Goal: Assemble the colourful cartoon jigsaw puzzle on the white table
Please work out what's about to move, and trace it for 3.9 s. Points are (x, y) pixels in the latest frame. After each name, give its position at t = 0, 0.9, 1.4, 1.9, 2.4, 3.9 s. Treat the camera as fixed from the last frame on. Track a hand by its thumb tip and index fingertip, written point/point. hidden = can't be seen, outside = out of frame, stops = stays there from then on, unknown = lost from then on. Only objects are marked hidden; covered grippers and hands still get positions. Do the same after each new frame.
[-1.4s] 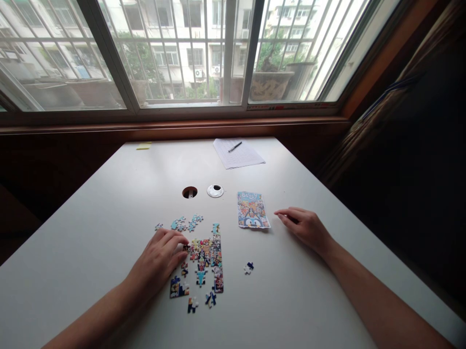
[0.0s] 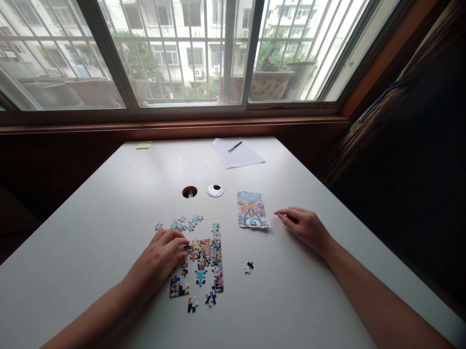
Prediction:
left hand: (184, 251)/(190, 244) (172, 253)/(192, 249) (173, 251)/(192, 250) (171, 248)/(192, 247) (153, 235)/(167, 230) (135, 224)/(141, 214)

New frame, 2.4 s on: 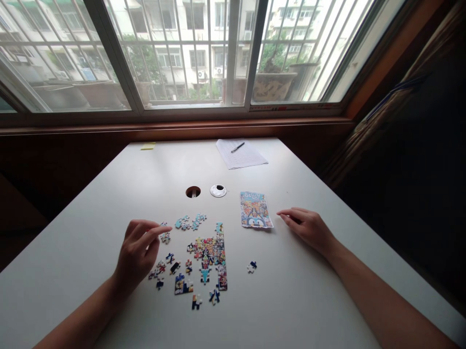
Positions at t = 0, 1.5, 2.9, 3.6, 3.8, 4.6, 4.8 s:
left hand: (158, 234)/(171, 229) (140, 223)/(146, 213) (141, 224)/(147, 214) (141, 224)/(149, 214) (141, 224)/(149, 214) (149, 221)/(154, 217) (152, 239)/(155, 238)

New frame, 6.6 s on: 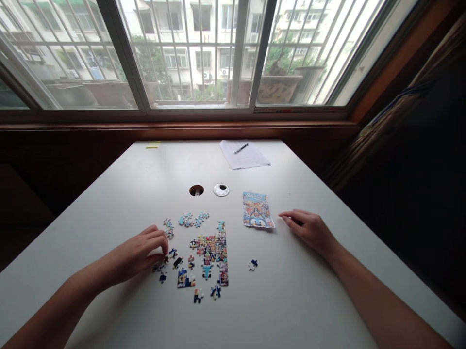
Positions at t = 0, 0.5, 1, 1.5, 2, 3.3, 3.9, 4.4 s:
dark multicoloured jigsaw piece: (165, 259) (178, 251) (190, 249) (195, 236) (190, 238) (190, 249) stops
left hand: (163, 254)/(165, 258) (173, 248)/(172, 250) (189, 246)/(184, 248) (193, 233)/(187, 234) (188, 233)/(183, 235) (190, 246)/(185, 246) stops

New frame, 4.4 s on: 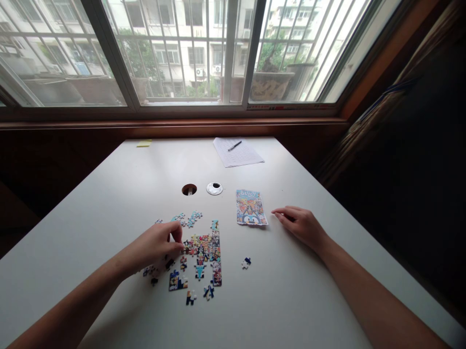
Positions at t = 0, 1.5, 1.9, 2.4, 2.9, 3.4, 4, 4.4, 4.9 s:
left hand: (184, 245)/(178, 245) (185, 244)/(179, 245) (188, 242)/(179, 243) (189, 244)/(181, 244) stops

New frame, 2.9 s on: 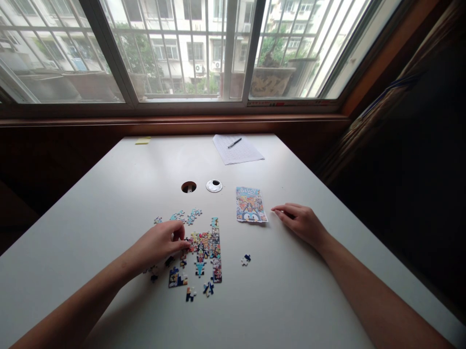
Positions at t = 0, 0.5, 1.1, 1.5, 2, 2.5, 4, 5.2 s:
left hand: (191, 244)/(180, 243) (192, 246)/(181, 244) (193, 245)/(181, 245) (192, 245)/(180, 245) (191, 243)/(179, 244) (191, 242)/(180, 243) (180, 262)/(180, 256) (182, 261)/(183, 258)

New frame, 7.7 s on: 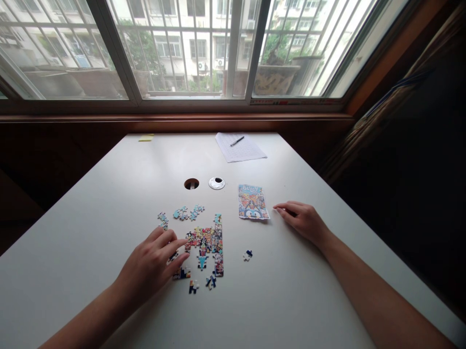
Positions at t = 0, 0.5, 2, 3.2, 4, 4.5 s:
left hand: (185, 253)/(190, 243) (180, 255)/(191, 245) (170, 240)/(180, 233) (178, 249)/(193, 240) stops
right hand: (280, 210)/(274, 210) (280, 210)/(274, 209) (280, 210)/(274, 209) (192, 259)/(197, 245) (188, 257)/(196, 245) (189, 254)/(197, 246)

